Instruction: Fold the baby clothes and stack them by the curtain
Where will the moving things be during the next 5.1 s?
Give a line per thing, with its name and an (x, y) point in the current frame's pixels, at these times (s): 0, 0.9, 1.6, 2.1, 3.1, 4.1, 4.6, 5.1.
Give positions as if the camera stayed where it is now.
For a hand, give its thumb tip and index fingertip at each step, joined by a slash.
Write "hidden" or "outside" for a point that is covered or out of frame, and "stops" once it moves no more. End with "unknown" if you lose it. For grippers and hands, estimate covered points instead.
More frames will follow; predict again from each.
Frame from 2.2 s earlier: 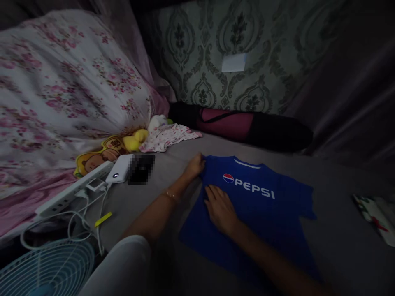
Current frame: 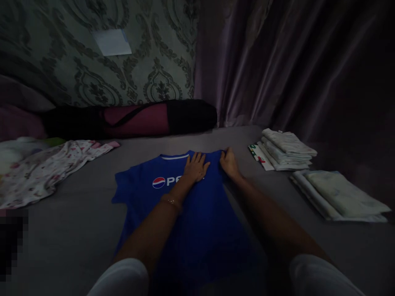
blue Pepsi T-shirt: (185, 210) (184, 210) (184, 210) (184, 210) (180, 208) (180, 211) (179, 216) (174, 217)
left hand: (209, 162)/(205, 155) (200, 163)/(197, 153) (181, 194)/(178, 178) (153, 259)/(161, 228) (234, 162)/(229, 162) (201, 144)/(198, 146) unknown
right hand: (224, 152)/(224, 151) (206, 162)/(207, 152) (193, 194)/(192, 178) (210, 252)/(198, 227) (239, 225)/(241, 227) (234, 255)/(220, 233) (230, 268)/(216, 262) (219, 281)/(207, 263)

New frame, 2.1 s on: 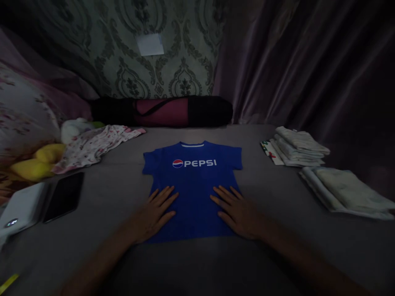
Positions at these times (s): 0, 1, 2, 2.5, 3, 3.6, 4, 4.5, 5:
blue Pepsi T-shirt: (194, 187) (194, 187) (195, 186) (195, 189) (190, 191) (190, 191) (187, 191) (187, 193) (185, 191)
left hand: (174, 214)/(181, 195) (246, 153)/(241, 154) (217, 135)/(214, 137) unknown
right hand: (220, 215)/(211, 197) (245, 203)/(247, 205) (239, 220)/(230, 202) (236, 229)/(224, 223) (226, 232)/(218, 221) (229, 172)/(228, 178) (215, 143)/(212, 142) (217, 143)/(216, 144) (201, 151)/(204, 144)

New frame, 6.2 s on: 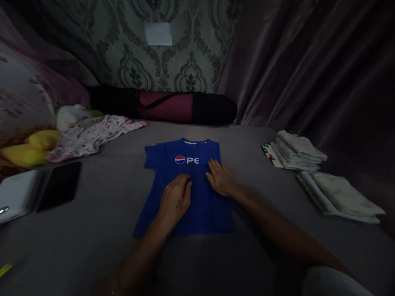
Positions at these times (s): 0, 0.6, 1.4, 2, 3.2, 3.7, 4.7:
blue Pepsi T-shirt: (188, 187) (188, 187) (189, 185) (190, 183) (200, 188) (200, 188) (194, 186)
left hand: (190, 182)/(192, 176) (154, 176)/(156, 177) (154, 195)/(150, 197) (155, 198)/(153, 196) (174, 205)/(178, 198) (174, 207)/(175, 202) (169, 176)/(164, 190)
right hand: (207, 172)/(209, 160) (210, 214)/(206, 191) (151, 152)/(152, 158) (149, 152)/(147, 152) (198, 149)/(200, 147) (189, 160)/(196, 145) (170, 148)/(176, 140)

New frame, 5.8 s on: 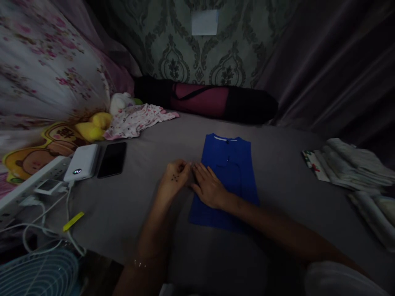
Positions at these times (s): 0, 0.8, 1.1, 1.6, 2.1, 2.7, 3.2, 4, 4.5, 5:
blue Pepsi T-shirt: (226, 181) (226, 181) (226, 181) (226, 181) (226, 181) (229, 184) (235, 169) (230, 163) stops
left hand: (193, 163)/(190, 172) (204, 171)/(202, 177) (211, 182)/(212, 184) (210, 187)/(211, 184) (212, 219)/(210, 204) (201, 226)/(207, 224) (212, 190)/(215, 191) (218, 172)/(219, 164) (218, 185)/(217, 167) (209, 186)/(212, 173)
right hand: (191, 189)/(193, 171) (219, 160)/(217, 151) (220, 148)/(224, 141) (230, 157)/(230, 148) (249, 248)/(245, 216) (262, 238)/(249, 229) (270, 202)/(256, 200) (245, 179)/(242, 166) (241, 187)/(236, 172) (247, 195)/(245, 175)

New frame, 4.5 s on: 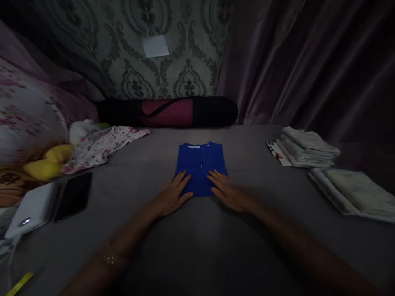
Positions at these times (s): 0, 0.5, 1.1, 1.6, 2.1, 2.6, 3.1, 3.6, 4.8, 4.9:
blue Pepsi T-shirt: (201, 170) (201, 170) (202, 169) (206, 202) (207, 215) (202, 192) (203, 186) stops
left hand: (191, 195)/(190, 176) (181, 198)/(185, 183) (177, 194)/(182, 196) (174, 240)/(179, 242) (168, 250)/(178, 242) (180, 177)/(182, 174) (180, 171)/(182, 167) (189, 171)/(188, 167) (199, 183)/(195, 173) (199, 184)/(195, 173)
right hand: (212, 191)/(207, 177) (220, 197)/(217, 178) (231, 193)/(219, 191) (246, 233)/(230, 229) (256, 249)/(235, 239) (226, 174)/(219, 171) (221, 167)/(220, 166) (235, 167)/(234, 176) (204, 181)/(200, 172) (201, 184)/(200, 173)

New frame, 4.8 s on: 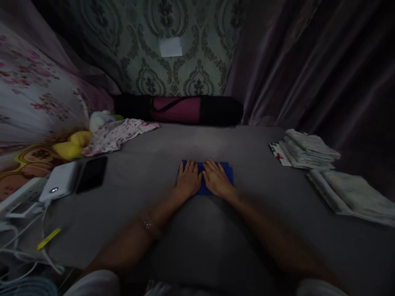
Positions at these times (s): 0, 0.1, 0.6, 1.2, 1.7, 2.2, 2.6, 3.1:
left hand: (202, 173)/(198, 165) (202, 174)/(198, 165) (198, 174)/(187, 162) (184, 173)/(183, 162) (179, 172)/(182, 164) (176, 171)/(181, 165) (170, 169)/(175, 166) (179, 170)/(181, 167)
right hand: (206, 171)/(203, 164) (203, 173)/(203, 165) (217, 173)/(221, 164) unknown

